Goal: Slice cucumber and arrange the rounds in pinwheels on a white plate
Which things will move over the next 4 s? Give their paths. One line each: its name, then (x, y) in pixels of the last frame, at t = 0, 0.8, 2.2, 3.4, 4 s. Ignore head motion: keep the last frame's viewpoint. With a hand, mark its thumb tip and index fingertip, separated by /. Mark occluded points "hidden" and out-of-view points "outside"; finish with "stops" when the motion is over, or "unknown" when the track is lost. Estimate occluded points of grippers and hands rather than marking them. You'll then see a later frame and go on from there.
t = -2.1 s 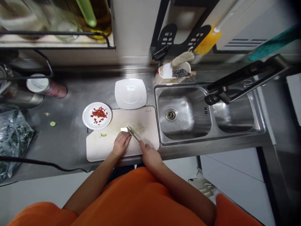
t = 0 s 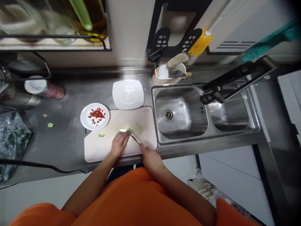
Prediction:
kitchen knife: (135, 138) (132, 133) (136, 139) (134, 136) (130, 131)
right hand: (148, 155)/(141, 146) (143, 147)/(137, 140) (148, 156)/(141, 147) (146, 152)/(139, 144) (140, 143)/(135, 138)

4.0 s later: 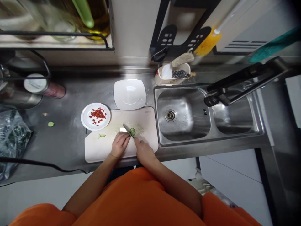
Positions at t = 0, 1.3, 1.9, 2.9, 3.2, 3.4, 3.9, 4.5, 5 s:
kitchen knife: (131, 132) (136, 139) (135, 138) (137, 135) (138, 141) (138, 142) (137, 141) (135, 138) (130, 132)
round cucumber slice: (133, 132) (142, 130) stops
right hand: (141, 145)/(136, 139) (149, 157)/(142, 148) (147, 154)/(141, 146) (148, 151)/(142, 144) (150, 158)/(143, 151) (150, 159)/(143, 151) (150, 159)/(143, 151) (146, 154)/(140, 147) (140, 145)/(135, 140)

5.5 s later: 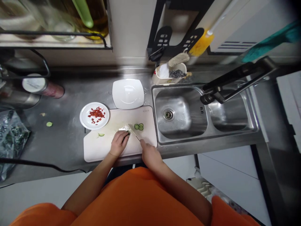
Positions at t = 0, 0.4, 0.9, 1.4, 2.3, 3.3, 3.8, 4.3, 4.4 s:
kitchen knife: (136, 134) (136, 139) (136, 139) (134, 137) (135, 134) (135, 139) (133, 136) (129, 130) (130, 131)
right hand: (148, 150)/(142, 143) (148, 156)/(142, 149) (148, 156)/(141, 149) (146, 153)/(140, 147) (146, 149)/(140, 142) (148, 157)/(141, 149) (144, 150)/(138, 145) (139, 144)/(134, 139) (141, 144)/(136, 139)

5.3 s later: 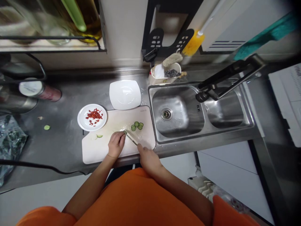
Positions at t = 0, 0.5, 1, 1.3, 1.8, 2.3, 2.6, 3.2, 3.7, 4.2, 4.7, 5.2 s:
kitchen knife: (133, 139) (132, 139) (132, 139) (132, 139) (131, 137) (130, 135) (127, 133) (132, 135) (134, 137) (143, 136) (146, 144) (148, 139)
dark green cucumber piece: (124, 132) (124, 133) (124, 133) (124, 133) (124, 133) (113, 133) (106, 134) (91, 134) (87, 137) stops
round cucumber slice: hidden hidden hidden hidden hidden hidden hidden hidden (133, 136) (133, 133) (130, 127) (131, 127)
left hand: (124, 136)/(125, 133) (124, 136)/(125, 133) (124, 136)/(125, 133) (124, 136)/(124, 134) (123, 136)/(124, 133) (123, 136)/(124, 134) (123, 135)/(125, 134) (94, 136)/(90, 135) (109, 141)/(106, 137) (134, 134)/(131, 132) (130, 129)/(131, 124) (130, 131)/(130, 131)
right hand: (145, 154)/(139, 148) (144, 152)/(139, 146) (144, 152)/(139, 147) (144, 152)/(139, 146) (144, 150)/(138, 146) (141, 146)/(137, 144) (138, 143)/(134, 141) (143, 143)/(138, 139) (144, 143)/(139, 137) (147, 144)/(141, 137) (159, 154)/(152, 146) (159, 151)/(152, 144)

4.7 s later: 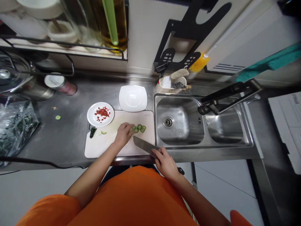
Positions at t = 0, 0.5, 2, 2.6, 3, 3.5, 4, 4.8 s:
kitchen knife: (146, 146) (149, 142) (134, 140) (133, 141) (133, 139) (136, 144) (138, 145) (138, 145)
round cucumber slice: (133, 128) (134, 128) (126, 130) (126, 130) (126, 131) (126, 131) (115, 128) (114, 128)
left hand: (133, 130)/(134, 125) (133, 132)/(132, 132) (125, 132)/(125, 130) (125, 132)/(125, 130) (125, 132)/(125, 130) (125, 132)/(124, 130) (113, 128)/(114, 128) (132, 128)/(134, 127)
right hand: (158, 158)/(152, 150) (158, 155)/(152, 147) (143, 152)/(138, 148) (142, 152)/(137, 147) (141, 151)/(136, 146) (147, 158)/(141, 151) (149, 159)/(144, 155) (150, 159)/(144, 154)

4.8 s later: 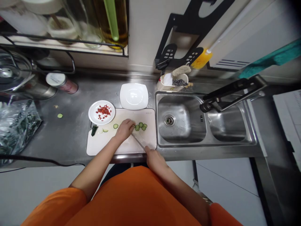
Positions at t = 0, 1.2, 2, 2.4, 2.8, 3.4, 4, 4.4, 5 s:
kitchen knife: (140, 143) (139, 137) (134, 137) (133, 136) (135, 138) (140, 141) (143, 144) (144, 142) (135, 136)
round cucumber slice: hidden (127, 128) (127, 128) (127, 128) (127, 128) (116, 125) stops
round cucumber slice: hidden hidden hidden hidden hidden hidden (137, 127) (129, 128) (127, 128)
left hand: (133, 126)/(136, 125) (126, 129)/(127, 127) (126, 129)/(126, 127) (126, 129)/(126, 128) (126, 129)/(126, 128) (115, 126)/(115, 125) (135, 129)/(136, 129) (129, 128)/(128, 129) (125, 130)/(126, 127)
right hand: (151, 156)/(146, 152) (149, 150)/(144, 145) (144, 148)/(139, 144) (143, 147)/(138, 144) (146, 151)/(141, 147) (153, 155)/(147, 151) (155, 157)/(149, 154) (155, 155)/(150, 151) (145, 148)/(140, 144)

